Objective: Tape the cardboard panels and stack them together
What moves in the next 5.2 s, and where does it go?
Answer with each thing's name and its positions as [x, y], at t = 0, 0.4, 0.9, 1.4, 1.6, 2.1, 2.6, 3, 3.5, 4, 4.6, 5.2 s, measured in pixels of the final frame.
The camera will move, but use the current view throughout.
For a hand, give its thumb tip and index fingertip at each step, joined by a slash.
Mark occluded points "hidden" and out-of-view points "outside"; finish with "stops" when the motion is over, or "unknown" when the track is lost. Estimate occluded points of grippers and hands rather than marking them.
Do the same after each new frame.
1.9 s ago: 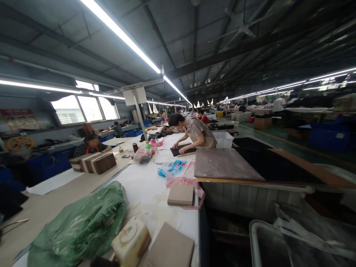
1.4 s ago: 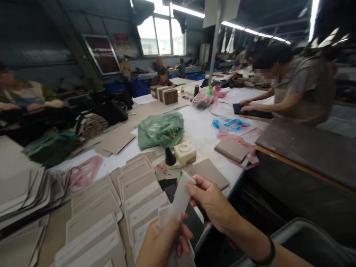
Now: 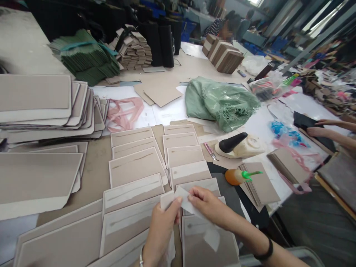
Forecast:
bundle of white tape strips: [167, 202] [171, 168] [179, 164] [177, 165] [177, 166] [176, 166] [175, 167] [173, 168] [173, 168] [175, 166] [172, 164] [179, 163]
white tape strip: [196, 213] [181, 161] [180, 154] [181, 154] [181, 156] [182, 155] [180, 155] [179, 154] [179, 154] [181, 154] [179, 153] [182, 151]
left hand: [181, 196]/[178, 214] [172, 168]/[175, 172] [167, 164]/[174, 156] [165, 165]/[173, 156] [165, 165]/[173, 157] [164, 164]/[172, 156] [164, 164]/[173, 157] [163, 165]/[172, 157] [162, 166]/[173, 156] [163, 165]/[173, 156] [166, 163]/[175, 160] unknown
right hand: [189, 196]/[194, 203] [180, 154]/[183, 158] [178, 149]/[179, 151] [177, 149]/[179, 150] [184, 150]/[186, 150] [198, 148]/[201, 151] [199, 148]/[202, 150] stops

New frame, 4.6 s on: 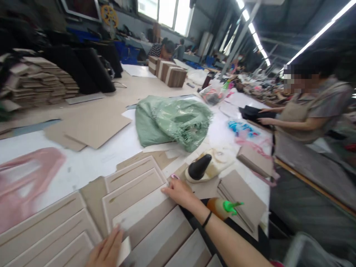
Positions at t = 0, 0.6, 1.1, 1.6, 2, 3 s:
bundle of white tape strips: [125, 249] [127, 255] [130, 262] outside outside [107, 227]
white tape strip: hidden hidden hidden [134, 240] [132, 238] [127, 200]

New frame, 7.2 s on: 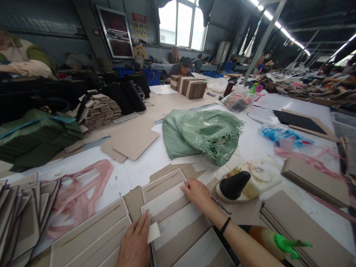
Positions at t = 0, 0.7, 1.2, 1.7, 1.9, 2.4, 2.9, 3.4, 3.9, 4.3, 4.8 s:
bundle of white tape strips: [154, 232] [155, 230] [159, 236] [164, 246] outside [152, 261] outside [127, 231] [149, 213] [155, 204] [155, 201]
white tape strip: hidden hidden hidden hidden hidden [162, 231] [163, 214] [167, 242] [156, 188] stops

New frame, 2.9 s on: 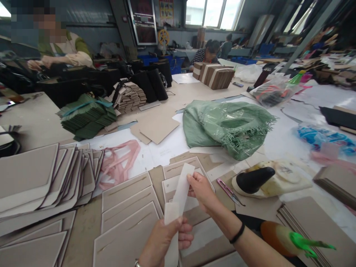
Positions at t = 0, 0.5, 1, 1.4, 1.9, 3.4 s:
bundle of white tape strips: [171, 231] [155, 195] [170, 188] [174, 182] [175, 180] [172, 184]
white tape strip: [182, 189] [185, 210] [176, 170] [174, 168] [175, 168] [180, 167]
left hand: [188, 217]/[187, 222] [168, 191]/[164, 209] [160, 193]/[170, 186] [165, 186]/[170, 175] [166, 184]/[170, 174] [160, 185]/[168, 175]
right hand: [187, 174]/[186, 178] [177, 195]/[180, 199] [173, 167]/[173, 169] [173, 165]/[173, 167] [172, 165]/[173, 167] [197, 162]/[199, 163]

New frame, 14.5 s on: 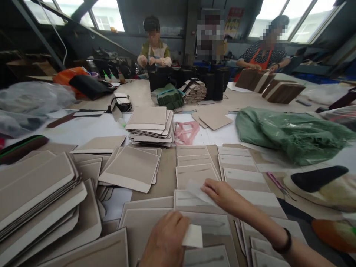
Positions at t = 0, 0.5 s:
bundle of white tape strips: [193, 236] [186, 190]
white tape strip: [199, 193] [186, 172]
left hand: [176, 237]/[188, 233] [172, 190]/[183, 186]
right hand: [203, 187]/[206, 195] [188, 170]/[191, 174]

